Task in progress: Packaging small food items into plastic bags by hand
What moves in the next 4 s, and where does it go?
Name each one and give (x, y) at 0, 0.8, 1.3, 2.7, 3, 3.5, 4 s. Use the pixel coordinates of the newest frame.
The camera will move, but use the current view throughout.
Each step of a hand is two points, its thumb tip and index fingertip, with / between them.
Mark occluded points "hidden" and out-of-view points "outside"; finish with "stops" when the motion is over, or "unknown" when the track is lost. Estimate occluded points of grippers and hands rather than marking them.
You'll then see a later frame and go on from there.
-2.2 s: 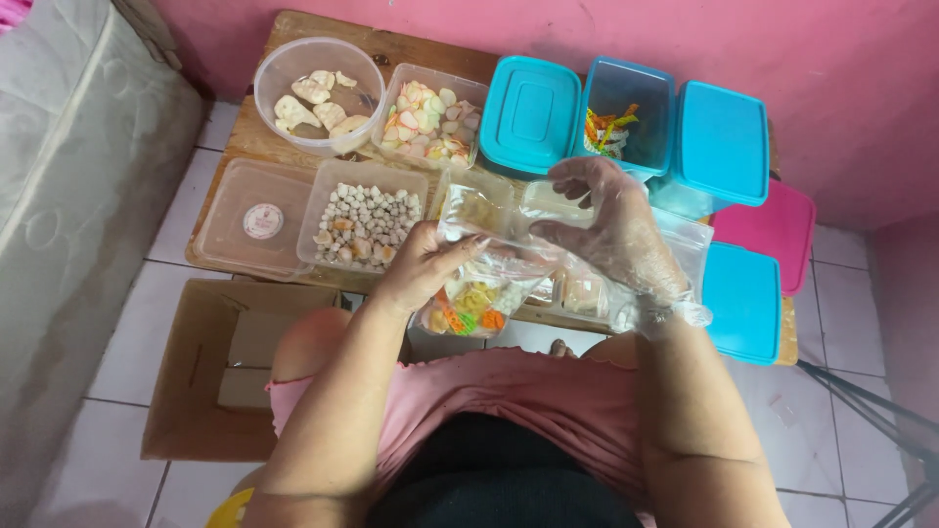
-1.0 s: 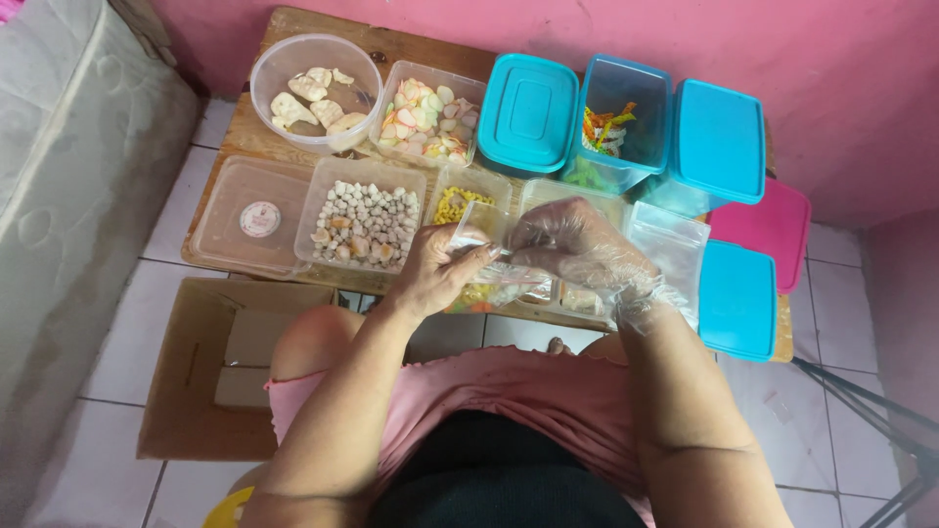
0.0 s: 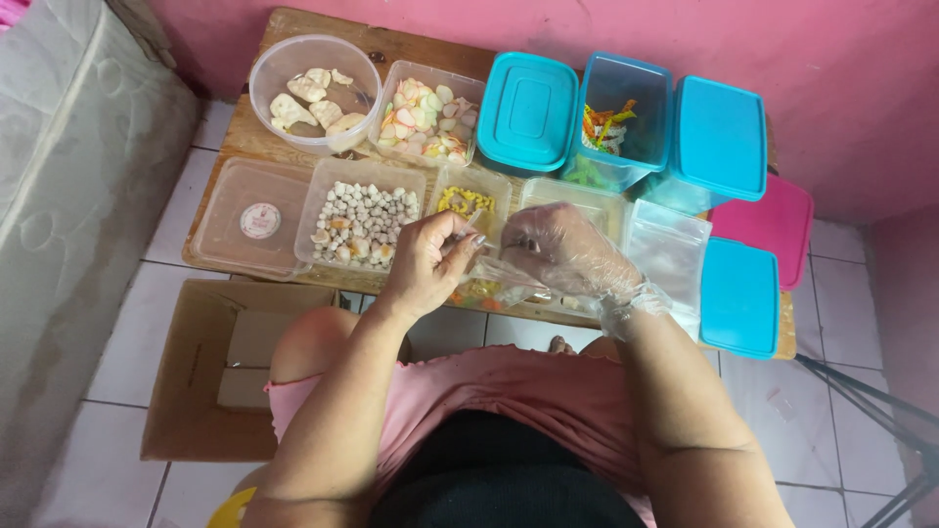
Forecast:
clear plastic bag filled with colorful snacks: (484, 274) (474, 260) (468, 261) (347, 223) (141, 344) outside outside
left hand: (479, 238)/(478, 239) (458, 225)/(459, 229) (467, 233)/(466, 228) (284, 174)/(250, 155) (4, 351)/(26, 330) outside outside
right hand: (508, 252)/(503, 250) (507, 259)/(502, 254) (519, 253)/(513, 249) (569, 265)/(561, 247) (572, 269)/(565, 253) (592, 263)/(587, 249) (576, 267)/(570, 254)

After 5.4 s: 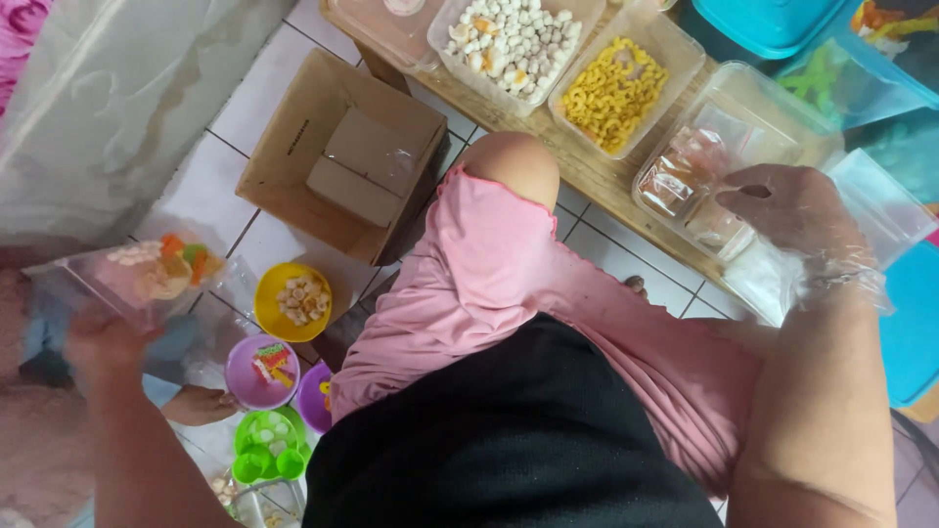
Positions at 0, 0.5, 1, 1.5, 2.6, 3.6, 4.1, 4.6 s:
clear plastic bag filled with colorful snacks: (144, 274) (140, 178) (303, 220) (300, 225) (326, 220) (364, 199) stops
left hand: (149, 312)/(135, 314) (109, 222)/(89, 179) (286, 242)/(276, 239) (262, 271)/(250, 268) (301, 245)/(228, 238) outside unknown
right hand: (720, 198)/(721, 188) (729, 201)/(727, 194) (726, 203)/(725, 196) (727, 196)/(729, 181) (723, 191)/(727, 178) (659, 130)/(667, 138) (640, 132)/(648, 121) (608, 121)/(625, 109)

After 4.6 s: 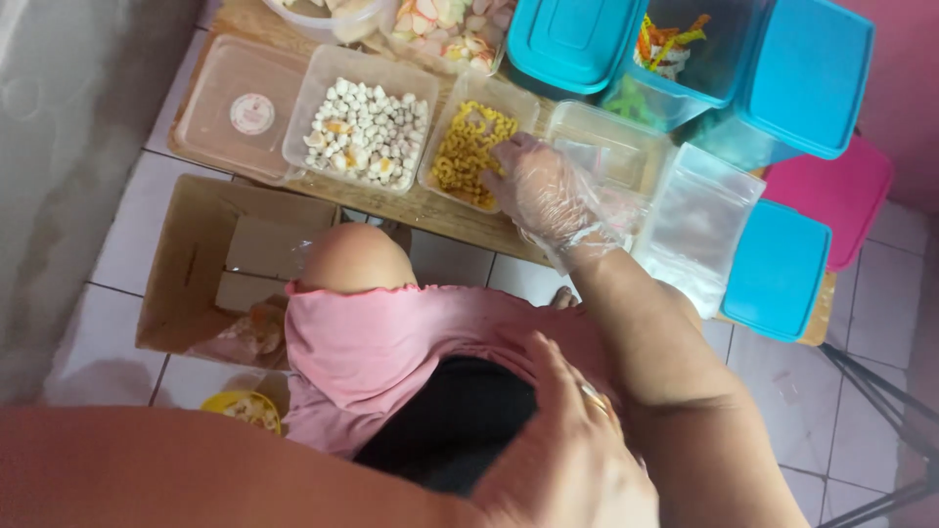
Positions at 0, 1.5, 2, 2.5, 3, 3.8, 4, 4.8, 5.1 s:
clear tub of yellow macaroni: (475, 144) (492, 155) (479, 153) stops
right hand: (487, 174)/(499, 159) (468, 213)/(470, 214) (448, 209)/(455, 205) (530, 163)/(532, 146) (664, 124)/(669, 111) (615, 176)/(629, 167) (640, 173)/(658, 171) (675, 180)/(680, 171) (742, 222)/(756, 213)

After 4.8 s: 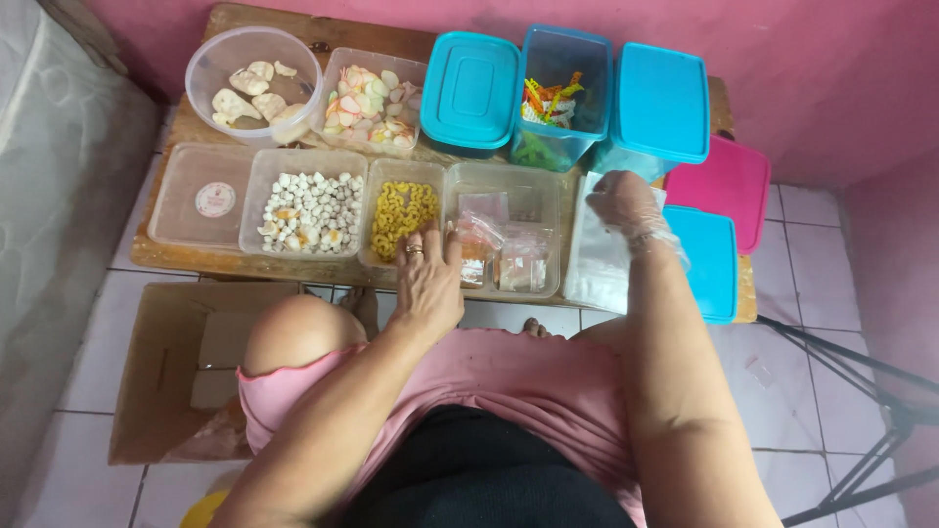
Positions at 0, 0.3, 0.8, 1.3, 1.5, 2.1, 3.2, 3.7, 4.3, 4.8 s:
empty clear plastic bag: hidden hidden hidden hidden hidden (592, 240) (519, 203) (445, 189) (440, 175) (464, 126)
loose blue rectangular lid: (698, 264) (700, 260) (698, 264) (681, 244) (673, 246) (683, 247) stops
left hand: (447, 287)/(452, 238) (477, 297)/(500, 247) (486, 301)/(497, 251) (483, 296)/(488, 243) (483, 294)/(487, 242) (509, 297)/(513, 242) (399, 319)/(393, 315) unknown
right hand: (587, 201)/(592, 193) (655, 225)/(666, 215) (651, 227)/(661, 221) (638, 216)/(646, 205) (672, 226)/(688, 217) (550, 306)/(559, 245) (568, 204)/(558, 186) (510, 168)/(497, 160) (493, 121)/(471, 138) (457, 156)/(454, 134)

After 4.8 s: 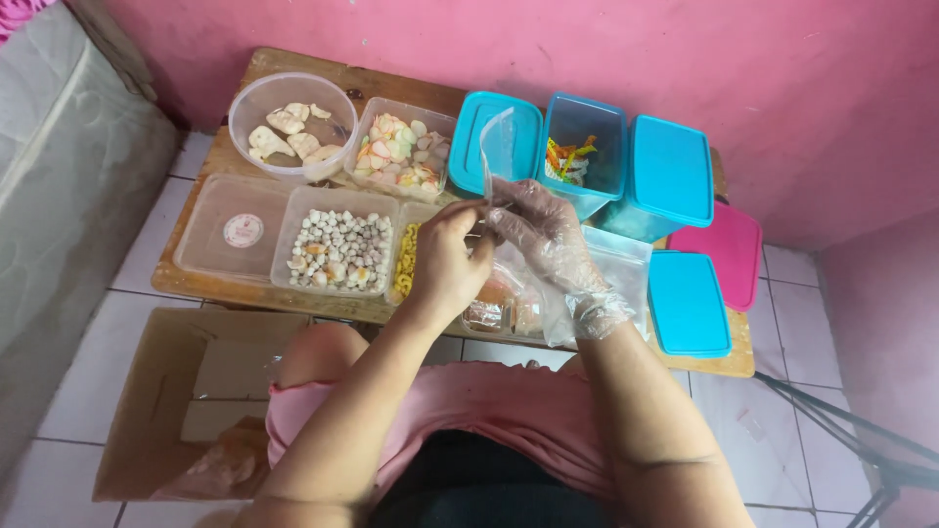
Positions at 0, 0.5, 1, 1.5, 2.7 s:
empty clear plastic bag: (502, 183) (463, 201) (438, 219) (416, 205) (403, 187)
left hand: (493, 233)/(498, 213) (482, 227)/(489, 222) (483, 241)/(475, 245) (459, 256)/(454, 245) (408, 213)/(438, 193)
right hand: (493, 210)/(491, 189) (477, 227)/(477, 196) (483, 214)/(472, 217) (460, 228)/(448, 216) (450, 235)/(439, 214)

